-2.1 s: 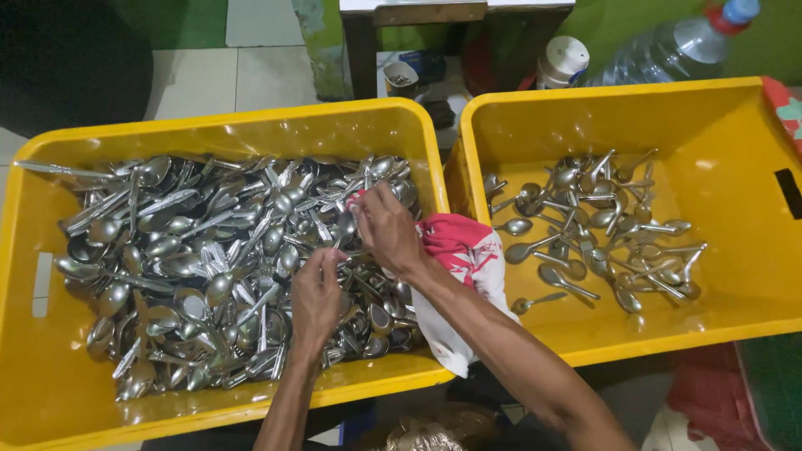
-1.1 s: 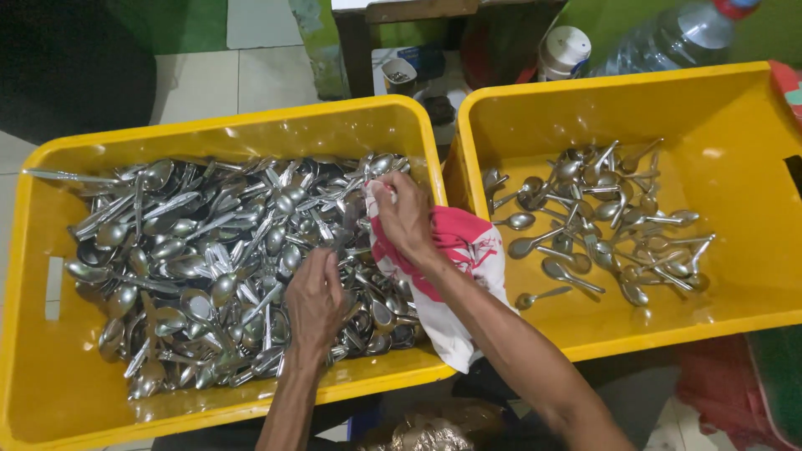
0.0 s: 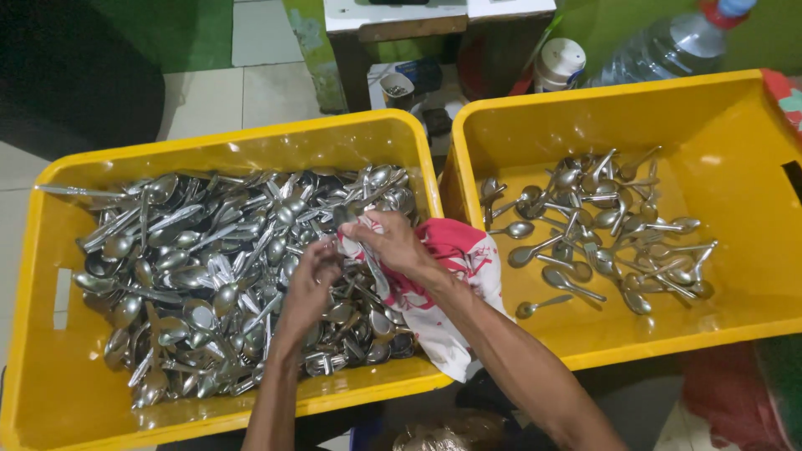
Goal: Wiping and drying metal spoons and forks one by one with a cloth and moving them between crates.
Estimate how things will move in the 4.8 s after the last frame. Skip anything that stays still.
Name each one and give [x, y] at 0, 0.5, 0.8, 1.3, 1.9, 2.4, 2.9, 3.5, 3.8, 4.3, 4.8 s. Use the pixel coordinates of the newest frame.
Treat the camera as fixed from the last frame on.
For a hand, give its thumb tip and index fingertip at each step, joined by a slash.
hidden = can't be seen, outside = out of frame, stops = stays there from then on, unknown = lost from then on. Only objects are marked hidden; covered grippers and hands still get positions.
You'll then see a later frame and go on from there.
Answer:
metal spoon: [366, 251] [329, 239] [328, 253] [309, 261] [330, 238] [339, 234] [350, 236] [331, 268] [245, 234] [349, 216] hidden
left hand: [335, 280]/[331, 245] [310, 237]/[323, 228] [302, 239]/[323, 230] [276, 244]/[296, 233] [312, 256]/[327, 246] [332, 260]/[342, 255] [352, 258]/[356, 250] [293, 248]/[318, 249] [187, 227]/[224, 218] [346, 230]/[301, 208] [285, 231]/[276, 219]
right hand: [347, 233]/[363, 244] [358, 252]/[338, 247] [334, 277]/[337, 282] [332, 278]/[338, 286] [360, 234]/[346, 209] [363, 208]/[361, 205] [347, 230]/[354, 218] [334, 280]/[340, 289] [333, 301]/[359, 308] [338, 249]/[338, 249] [340, 238]/[334, 234]

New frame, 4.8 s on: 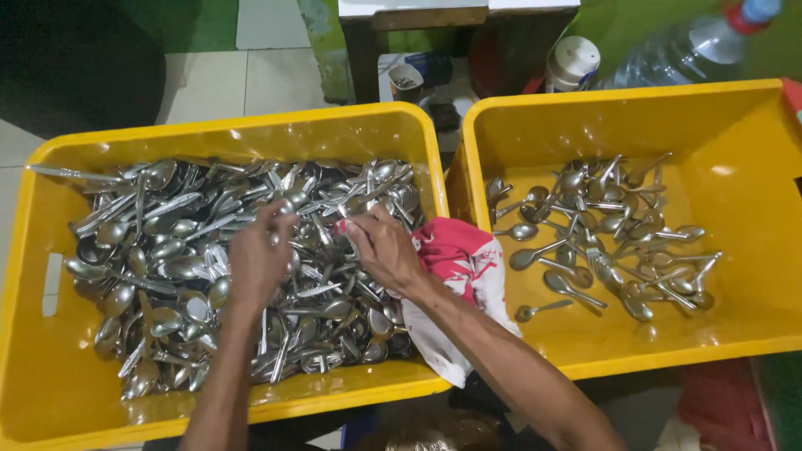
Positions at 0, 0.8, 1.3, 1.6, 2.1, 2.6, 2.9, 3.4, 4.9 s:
metal tablespoon: hidden hidden hidden hidden hidden hidden [339, 240] [342, 246] [337, 217]
left hand: [294, 218]/[285, 205] [204, 201]/[176, 222] [355, 248]/[329, 227] [275, 231]/[263, 225] [344, 248]/[331, 242] [317, 251]/[333, 260] [329, 257]/[343, 271] [335, 259]/[350, 277] [327, 257]/[334, 264]
right hand: [350, 227]/[343, 223] [354, 230]/[355, 244] [372, 209]/[368, 207] [394, 190]/[388, 189] [379, 221]/[387, 193] [375, 204]/[373, 190] [345, 224]/[345, 217] [345, 232]/[347, 230] [377, 186]/[376, 182]

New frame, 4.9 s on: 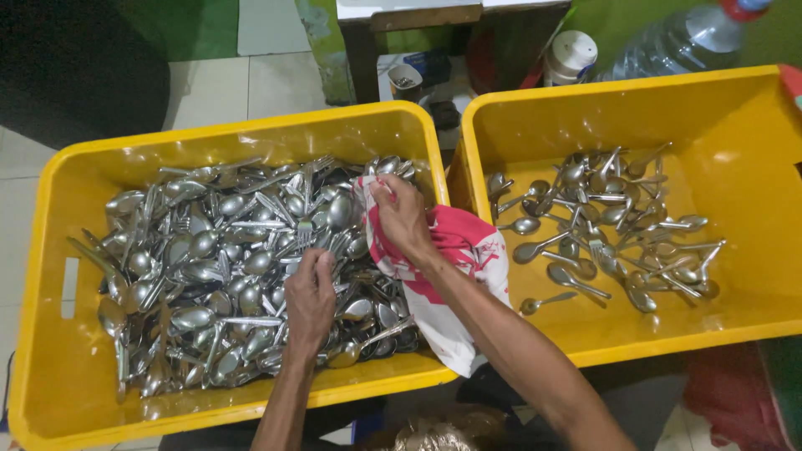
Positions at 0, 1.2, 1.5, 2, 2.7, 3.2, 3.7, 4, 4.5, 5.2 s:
metal tablespoon: [337, 219] [400, 164] [410, 151] [331, 232] [391, 153] [435, 157] [299, 227] [331, 209] [328, 231] [364, 218]
left hand: [328, 259]/[335, 265] [296, 221]/[334, 198] [399, 274]/[389, 262] [305, 189]/[338, 211] [334, 239]/[372, 210] [390, 294]/[383, 246] [289, 226]/[316, 223] [322, 248]/[344, 248] [326, 269]/[339, 262] [360, 249]/[381, 258]
right hand: [376, 188]/[375, 185] [400, 183]/[391, 182] [406, 173]/[394, 182] [336, 261]/[350, 273] [385, 223]/[371, 242] [429, 199]/[405, 197] [360, 289]/[348, 277] [361, 218]/[361, 202] [374, 210]/[371, 201] [344, 228]/[352, 229]

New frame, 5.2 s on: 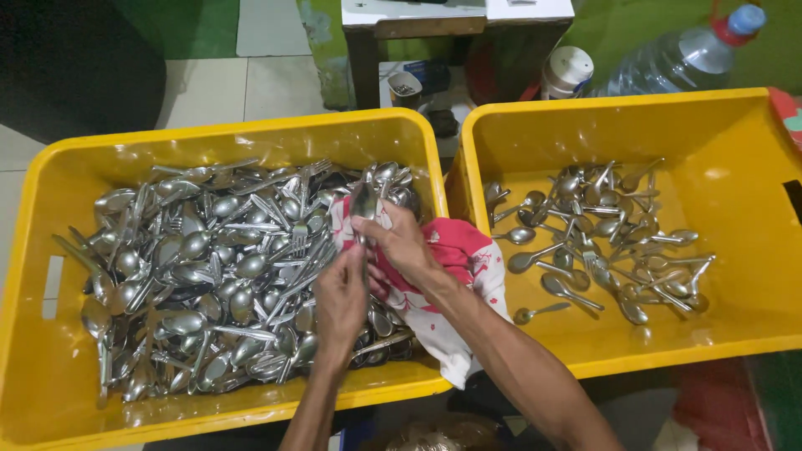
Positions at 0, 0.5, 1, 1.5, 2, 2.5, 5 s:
red and white floral cloth: [451, 276] [451, 278] [451, 279] [452, 278] [461, 277] [457, 271] [616, 159]
metal tablespoon: [363, 219] [343, 245] [333, 242] [300, 222] [349, 236] [306, 244] hidden
left hand: [359, 251]/[380, 260] [313, 205]/[344, 201] [306, 212]/[340, 217] [320, 231]/[341, 224] [333, 263]/[358, 276] [303, 278]/[319, 278] [686, 97]/outside
right hand: [344, 229]/[352, 231] [349, 244]/[346, 252] [335, 258]/[341, 270] [334, 267]/[336, 271] [352, 228]/[357, 230] [366, 221]/[366, 227] [677, 116]/[663, 60]

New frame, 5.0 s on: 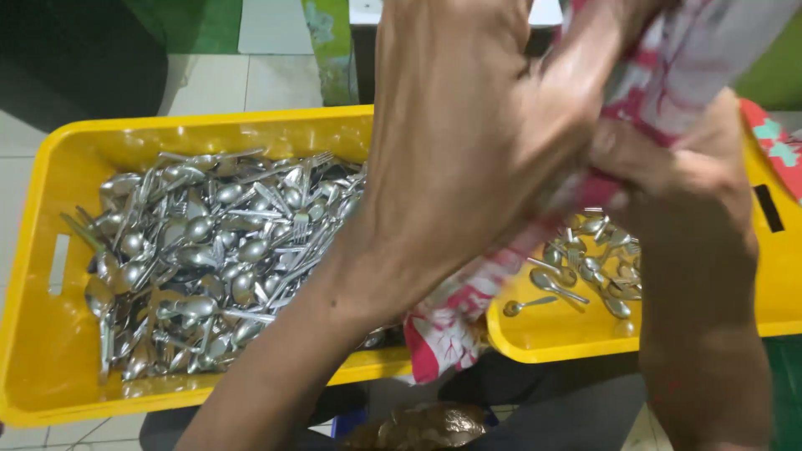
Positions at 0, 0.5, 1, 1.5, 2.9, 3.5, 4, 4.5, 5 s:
red and white floral cloth: [589, 163] [600, 346] [479, 285] [515, 295] [528, 303] [524, 301] [526, 300] [520, 298] [525, 303]
metal spoon: hidden hidden hidden hidden [338, 245] [318, 234] [332, 246] [323, 207] [332, 212]
left hand: [636, 105]/outside [770, 399]/[796, 367] [412, 307]/[406, 304] [310, 268]/[303, 263] [331, 270]/[344, 281] [314, 271]/[325, 275] [329, 268]/[335, 283] [327, 249]/[341, 256] [342, 220]/[357, 245]
right hand: [648, 125]/[635, 72] [632, 47]/[627, 49] [411, 136]/[390, 114] [395, 181]/[381, 188] [354, 219]/[355, 217] [356, 210]/[347, 191] [345, 222]/[337, 218] [363, 208]/[360, 205] [345, 225]/[350, 213]

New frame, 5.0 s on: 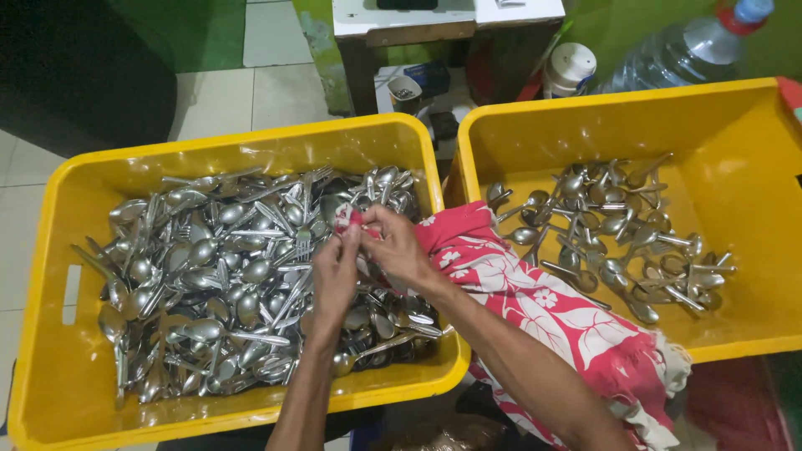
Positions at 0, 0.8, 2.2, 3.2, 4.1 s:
metal spoon: [338, 220] [296, 251] [337, 249] [365, 251] [298, 257]
left hand: [347, 229]/[365, 252] [234, 215]/[266, 230] [342, 265]/[354, 275] [361, 260]/[364, 284] [258, 225]/[285, 225]
right hand: [351, 233]/[356, 221] [327, 273]/[341, 290] [340, 235]/[328, 221] [347, 235]/[353, 241] [342, 281]/[335, 278]

